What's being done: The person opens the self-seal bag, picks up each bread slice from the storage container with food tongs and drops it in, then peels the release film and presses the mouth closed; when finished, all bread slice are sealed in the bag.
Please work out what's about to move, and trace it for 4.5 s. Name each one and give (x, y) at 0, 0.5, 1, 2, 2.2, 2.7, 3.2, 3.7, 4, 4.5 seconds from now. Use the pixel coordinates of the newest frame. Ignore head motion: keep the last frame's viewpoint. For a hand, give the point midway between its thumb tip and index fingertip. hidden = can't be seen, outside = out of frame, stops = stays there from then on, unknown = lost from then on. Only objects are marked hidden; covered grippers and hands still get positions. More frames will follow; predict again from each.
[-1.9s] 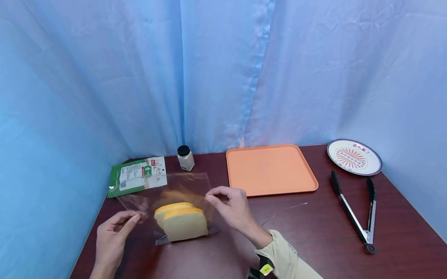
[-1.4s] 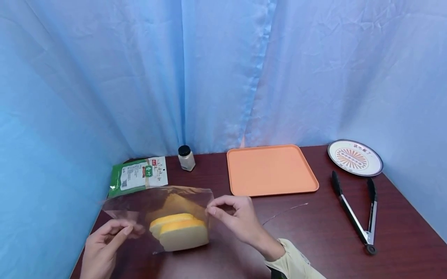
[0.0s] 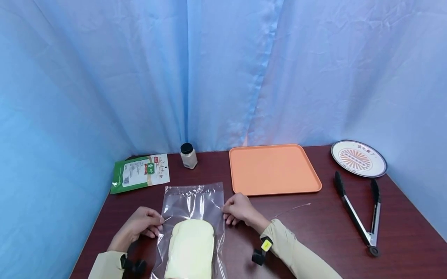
left hand: (170, 220) (171, 208) (177, 190) (171, 185) (171, 184) (172, 184) (171, 183) (170, 183) (171, 186) (170, 187)
right hand: (225, 211) (223, 201) (219, 187) (221, 182) stops

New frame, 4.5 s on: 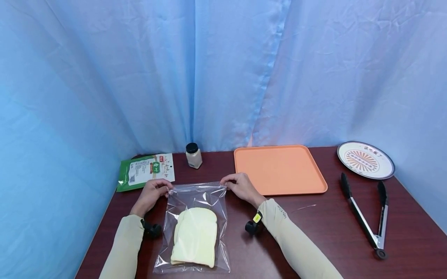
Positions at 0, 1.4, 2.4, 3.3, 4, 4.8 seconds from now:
right hand: (226, 183) (223, 184) (226, 184) (226, 178) (183, 182) (189, 178)

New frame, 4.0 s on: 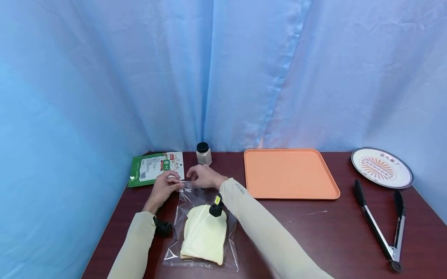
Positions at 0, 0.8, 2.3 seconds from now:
right hand: (193, 181) (199, 177) (232, 174)

